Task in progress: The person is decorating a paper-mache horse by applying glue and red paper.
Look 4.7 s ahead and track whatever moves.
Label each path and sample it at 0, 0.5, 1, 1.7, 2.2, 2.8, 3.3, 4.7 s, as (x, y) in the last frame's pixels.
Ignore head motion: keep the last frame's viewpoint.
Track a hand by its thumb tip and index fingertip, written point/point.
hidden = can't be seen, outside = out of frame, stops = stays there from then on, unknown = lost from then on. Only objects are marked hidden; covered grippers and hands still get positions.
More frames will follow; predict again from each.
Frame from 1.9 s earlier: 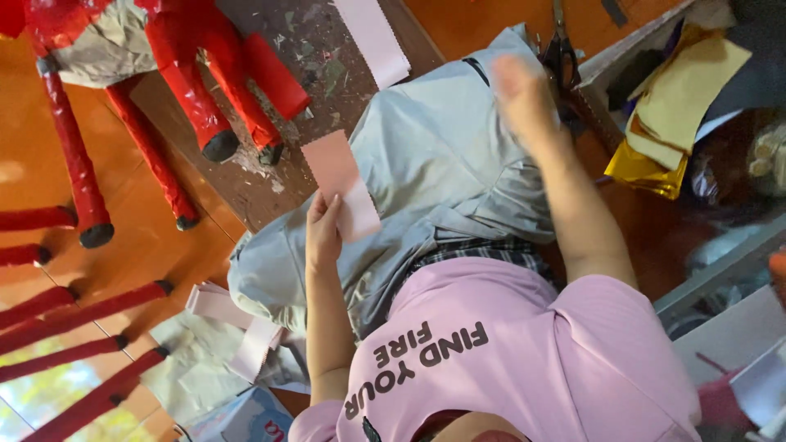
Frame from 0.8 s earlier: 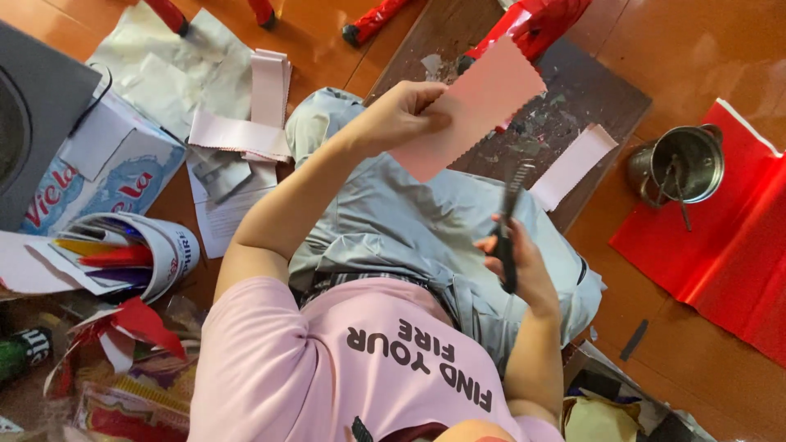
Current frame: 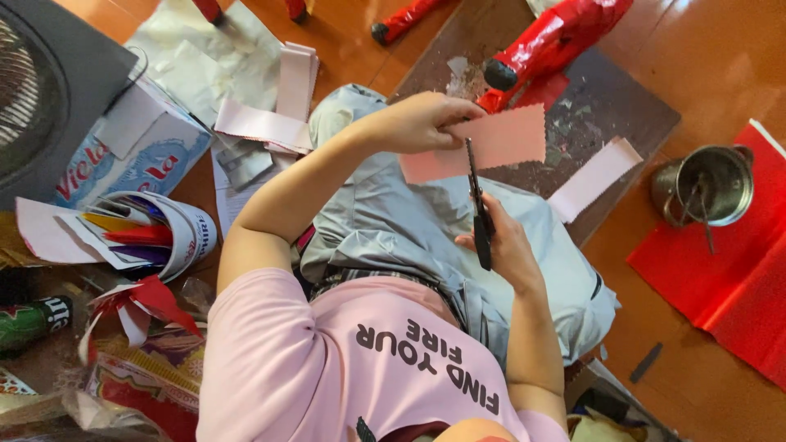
red paper piece with pale pink back: (474, 144) (451, 166) (447, 181) (432, 196) (434, 214) (459, 250) (431, 173) (426, 182)
small pale pink paper offcut: hidden hidden hidden (486, 144) (488, 182) (558, 256) (637, 323) (634, 316)
black-handled scissors: (479, 209) (473, 217) (471, 220) (654, 340) (643, 342) (629, 345) stops
left hand: (456, 145)/(483, 118) (451, 164)/(488, 148) (450, 181)/(487, 164) (450, 176)/(480, 151) (457, 203)/(479, 189) (480, 243)/(511, 234) (441, 160)/(451, 144) (433, 160)/(443, 144)
right hand: (454, 240)/(476, 193) (454, 241)/(470, 204) (449, 246)/(468, 210) (635, 319)/(656, 332) unknown

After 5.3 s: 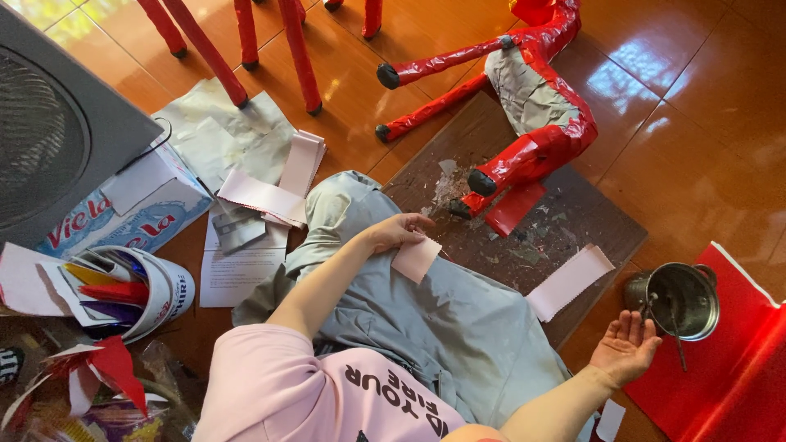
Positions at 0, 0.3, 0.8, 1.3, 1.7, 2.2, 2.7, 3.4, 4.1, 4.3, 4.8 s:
red paper piece with pale pink back: (416, 258) (415, 257) (415, 254) (414, 254) (416, 251) (416, 252) (421, 239) (433, 215) (463, 198) (471, 208) (477, 227)
glue swab stick: (646, 309) (641, 315) (641, 311) (650, 309) (667, 303) (651, 301) (652, 289) (602, 242) (503, 251) (503, 248) (510, 245)
left hand: (424, 238)/(434, 225) (424, 237)/(433, 223) (422, 235)/(433, 222) (421, 236)/(431, 220) (422, 233)/(431, 218) (420, 232)/(421, 232) (421, 224)/(426, 219) (427, 202)/(436, 199) (448, 201)/(460, 177) (455, 213)/(468, 189) (464, 226)/(480, 201)
right hand: (664, 339)/(653, 320) (653, 331)/(636, 333) (622, 327)/(640, 317) (623, 325)/(634, 316) (616, 316)/(628, 312) (611, 316)/(609, 307) (605, 311)/(603, 304) (578, 293)/(574, 280) (501, 305)/(503, 287) stops

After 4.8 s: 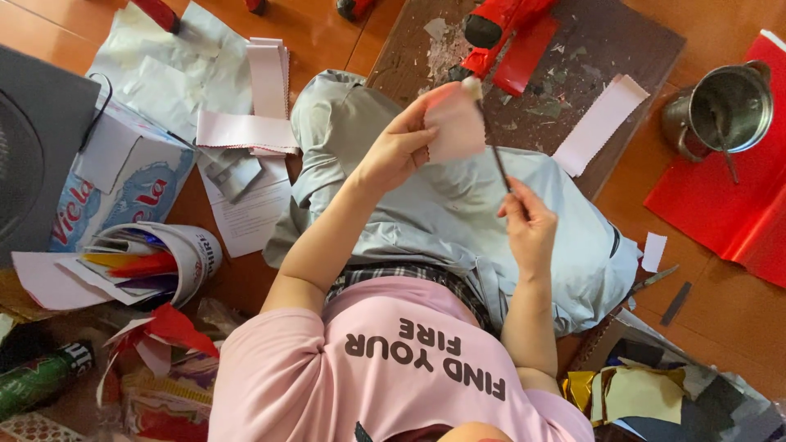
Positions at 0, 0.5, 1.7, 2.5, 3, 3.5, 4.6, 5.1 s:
red paper piece with pale pink back: (454, 126) (446, 104) (464, 160) (451, 143) (455, 147) (474, 161) stops
glue swab stick: (494, 147) (470, 178) (553, 159) (711, 104) stops
left hand: (438, 130)/(451, 89) (417, 103)/(434, 85) (448, 150)/(468, 131) (430, 126)/(455, 117) (436, 130)/(461, 122) (441, 138)/(461, 134) (453, 153)/(458, 139) (453, 150)/(452, 151)
right hand: (506, 197)/(507, 178) (492, 216)/(493, 201) (558, 210)/(556, 199) (562, 146)/(566, 124) (474, 178)/(465, 166) (490, 175)/(490, 172) (511, 168)/(503, 163) (513, 166)/(508, 162)

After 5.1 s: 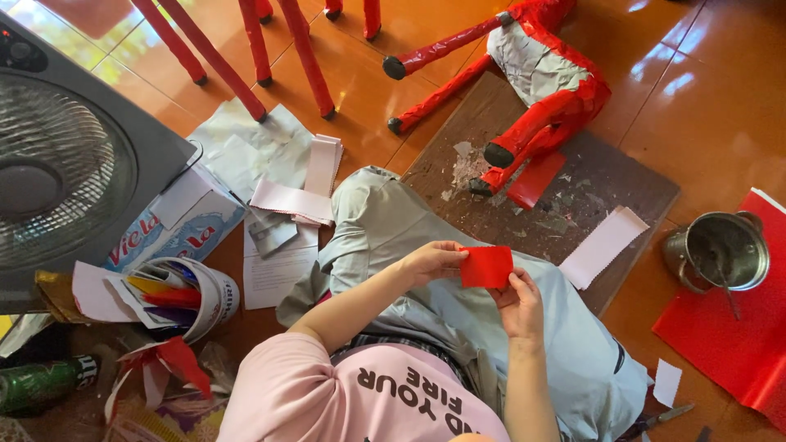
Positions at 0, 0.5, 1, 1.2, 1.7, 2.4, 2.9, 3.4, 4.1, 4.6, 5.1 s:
red paper piece with pale pink back: (486, 266) (485, 266) (469, 215) (454, 179) (457, 130) (469, 128) (464, 122) (466, 122) (466, 121) (472, 125) (473, 124)
left hand: (465, 252)/(465, 253) (464, 246)/(462, 250) (463, 223)/(463, 227) (463, 200)/(465, 203) (466, 161)/(471, 153) (489, 158)/(495, 170) (482, 148)/(493, 175) (480, 150)/(493, 171) (485, 150)/(493, 167) (493, 163)/(497, 173) (485, 146)/(496, 163)
right hand: (515, 274)/(511, 269) (509, 275)/(508, 273) (498, 251)/(495, 248) (483, 220)/(477, 218) (488, 171)/(502, 171) (494, 168)/(511, 168) (488, 159)/(503, 159) (488, 155)/(501, 156) (488, 158)/(502, 156) (500, 152)/(516, 153) (506, 155)/(507, 154)

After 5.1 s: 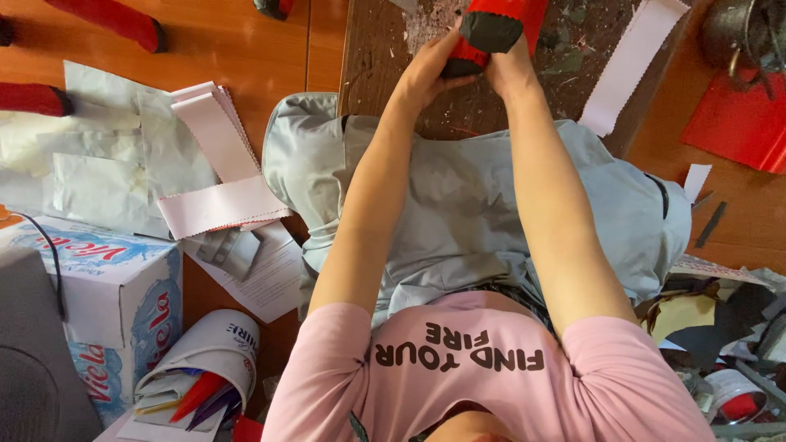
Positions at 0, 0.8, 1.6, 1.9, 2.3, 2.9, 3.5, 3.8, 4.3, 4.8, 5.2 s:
red paper piece with pale pink back: (467, 53) (463, 53) (455, 56) (461, 56) (465, 62) (384, 87) stops
white printed paper sheet: (262, 277) (262, 277) (262, 277) (262, 277) (262, 277) (262, 277) (262, 277) (204, 230) (213, 226) (210, 248) (209, 257)
left hand: (456, 26)/(475, 38) (437, 17)/(470, 32) (431, 25)/(454, 40) (427, 26)/(447, 37) (420, 30)/(444, 42) (392, 37)/(396, 39) (121, 269)/(124, 265) (170, 267)/(160, 266) (160, 257)/(131, 275) (146, 275)/(124, 259) (145, 276)/(133, 267)
right hand: (487, 19)/(483, 11) (486, 23)/(483, 15) (488, 30)/(501, 6) (467, 49)/(519, 10) (484, 62)/(509, 21) (426, 205)/(415, 198) (355, 270)/(338, 262) (353, 279)/(335, 271) (354, 277)/(339, 274) (346, 280)/(331, 278) (345, 287)/(333, 287)

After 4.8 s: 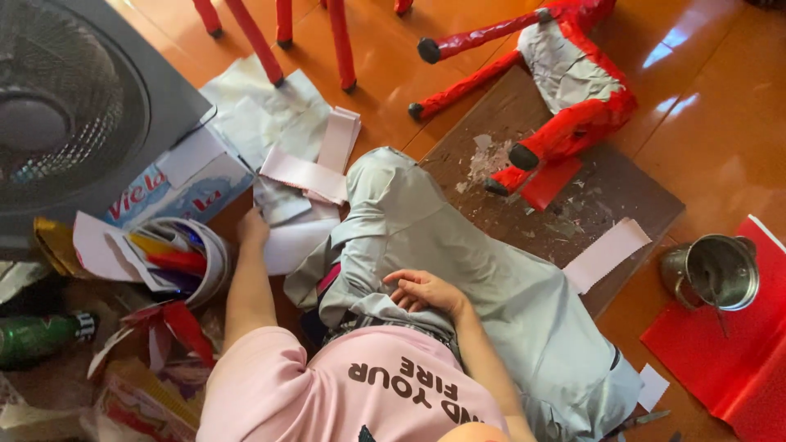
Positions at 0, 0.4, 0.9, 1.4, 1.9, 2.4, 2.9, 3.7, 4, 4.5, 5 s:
white printed paper sheet: (296, 241) (293, 244) (274, 227) (414, 242) (454, 224) (462, 233) (454, 242) (459, 249) (465, 270) (465, 303) (453, 241)
grey folded paper scrap: (281, 203) (281, 203) (260, 187) (453, 181) (397, 151) (309, 152) (286, 154) (281, 141) stops
left hand: (263, 216)/(261, 200) (265, 214)/(264, 205) (231, 195)/(225, 194) (395, 196)/(390, 189) (360, 171)/(358, 166) (285, 141)/(280, 141) (301, 187)/(279, 168) (457, 211)/(458, 208) (473, 251)/(474, 244) (472, 264)/(471, 261) (444, 210)/(455, 205)
right hand: (399, 283)/(385, 281) (395, 286)/(382, 287) (399, 280)/(386, 277) (467, 241)/(467, 231) (474, 237)/(476, 228) (478, 241)/(482, 234) (477, 245)/(480, 238) (507, 251)/(511, 250) (488, 250)/(495, 242) (496, 250)/(490, 262) (566, 271)/(562, 274)

